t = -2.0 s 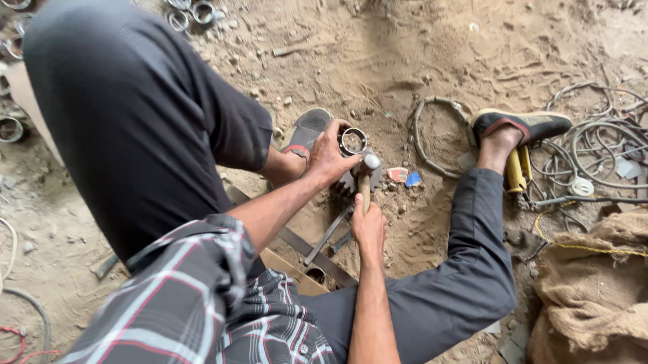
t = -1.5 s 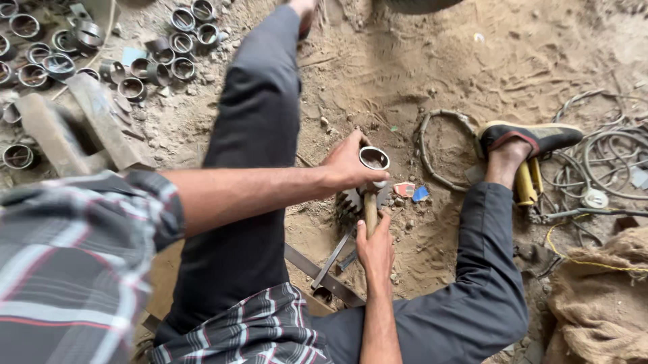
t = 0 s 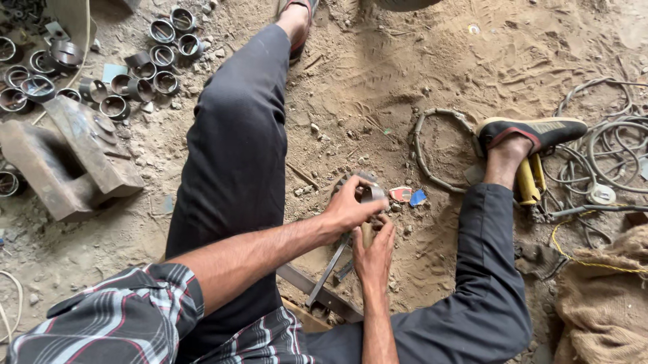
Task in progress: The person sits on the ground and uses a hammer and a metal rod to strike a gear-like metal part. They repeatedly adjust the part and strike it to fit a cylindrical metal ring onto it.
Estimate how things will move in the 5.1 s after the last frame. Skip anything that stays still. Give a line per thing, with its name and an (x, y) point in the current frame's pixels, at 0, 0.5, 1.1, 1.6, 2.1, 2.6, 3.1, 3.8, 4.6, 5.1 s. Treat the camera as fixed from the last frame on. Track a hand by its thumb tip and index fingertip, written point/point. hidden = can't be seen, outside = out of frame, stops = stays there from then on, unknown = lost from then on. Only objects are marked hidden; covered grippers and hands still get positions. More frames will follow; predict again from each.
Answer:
cylindrical metal ring: (371, 194) (362, 204) (361, 205) (369, 213) (371, 210) (362, 199) (378, 218) (408, 241) (409, 235) (377, 206)
wooden-handled hammer: (368, 226) (368, 226) (368, 226) (368, 226) (368, 226) (368, 226) (368, 226) (359, 214) (369, 198) (374, 204)
left hand: (379, 205)/(368, 189) (374, 218)/(354, 200) (375, 217)/(355, 203) (378, 228)/(364, 224) (378, 216)/(362, 220) (374, 214)/(356, 200) (393, 242)/(362, 210) (421, 261)/(393, 226) (412, 254)/(397, 221) (378, 222)/(370, 194)
right hand: (355, 225)/(379, 215) (356, 223)/(380, 200) (364, 220)/(383, 210) (357, 225)/(390, 205) (364, 225)/(388, 203) (367, 224)/(381, 208) (344, 227)/(377, 207) (346, 233)/(367, 209) (369, 229)/(369, 208) (348, 234)/(366, 210)

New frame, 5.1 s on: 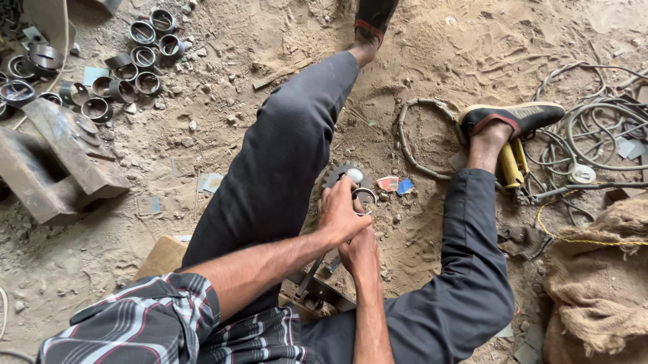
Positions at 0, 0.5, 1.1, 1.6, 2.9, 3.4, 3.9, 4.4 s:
cylindrical metal ring: (362, 201) (368, 207) (365, 204) (366, 212) (347, 183) stops
wooden-handled hammer: (356, 199) (356, 196) (358, 198) (355, 195) (351, 211) stops
left hand: (364, 216)/(356, 189) (369, 224)/(359, 194) (369, 221)/(353, 191) (369, 227)/(351, 206) (345, 200)/(344, 168) (339, 203)/(333, 180) (347, 196)/(338, 159) (348, 201)/(332, 160)
right hand: (336, 230)/(353, 206) (334, 228)/(342, 213) (346, 236)/(349, 244) (343, 234)/(348, 232) (343, 226)/(352, 226) stops

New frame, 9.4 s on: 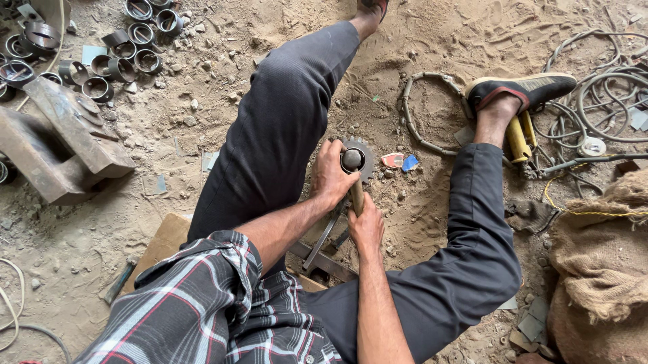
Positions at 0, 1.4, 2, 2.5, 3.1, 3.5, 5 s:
cylindrical metal ring: (351, 160) (351, 157) (352, 157) (345, 147) (346, 153) (342, 154) (358, 171)
left hand: (357, 174)/(344, 153) (357, 170)/(342, 147) (358, 170)/(347, 143) (341, 147)/(350, 135) (336, 145)/(354, 141) (333, 142)/(349, 145) (356, 159)/(356, 173)
right hand: (352, 210)/(358, 202) (351, 210)/(358, 202) (348, 204)/(356, 202) (346, 199)/(353, 205) (347, 198)/(358, 200) (361, 190)/(370, 182) (353, 192)/(351, 181)

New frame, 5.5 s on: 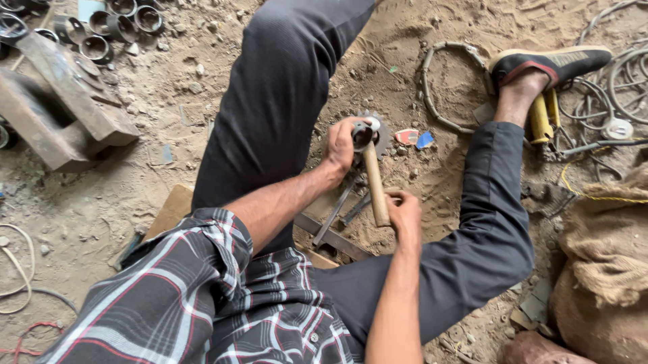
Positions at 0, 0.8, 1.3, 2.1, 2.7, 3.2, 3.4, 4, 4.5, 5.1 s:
cylindrical metal ring: (360, 134) (356, 134) (354, 129) (354, 144) (356, 148) (355, 162) (354, 169) (353, 190) (347, 181) (341, 174)
short metal chisel: (355, 210) (353, 208) (395, 198) (394, 153) (386, 150) (373, 163) (358, 179) (389, 238) (381, 235) (348, 320)
left hand: (354, 121)/(370, 127) (347, 118)/(368, 124) (354, 126)/(358, 120) (351, 148)/(360, 130) (343, 137)/(353, 130) (345, 140)/(350, 138) (349, 141)/(351, 140) (362, 207)/(353, 173) (347, 189)/(348, 177) (347, 191)/(345, 168)
right hand: (387, 195)/(388, 190) (347, 211)/(350, 217) (401, 196)/(410, 201) (381, 171)/(383, 159) (375, 180)/(370, 154) (370, 186)/(367, 163) (368, 184)/(364, 161) (413, 216)/(418, 203) (439, 219)/(446, 205) (403, 237)/(405, 224)

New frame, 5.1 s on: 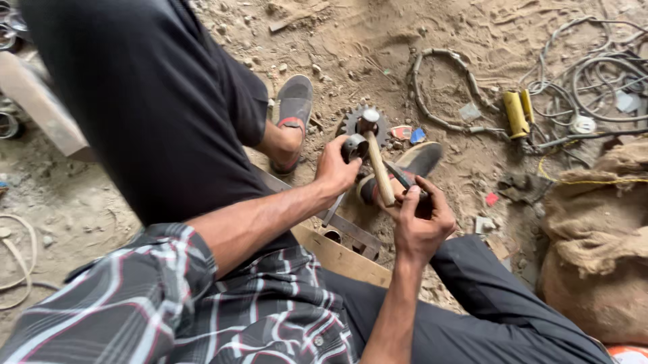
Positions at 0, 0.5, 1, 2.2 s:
cylindrical metal ring: (354, 148) (356, 155) (360, 160) (358, 164)
short metal chisel: (402, 180) (401, 187) (405, 188) (413, 138)
left hand: (360, 162)/(357, 143) (361, 165)/(358, 153) (351, 166)/(356, 151) (353, 170)/(357, 162)
right hand: (418, 190)/(418, 181) (413, 198)/(418, 185) (408, 194)/(413, 187) (419, 150)/(419, 141)

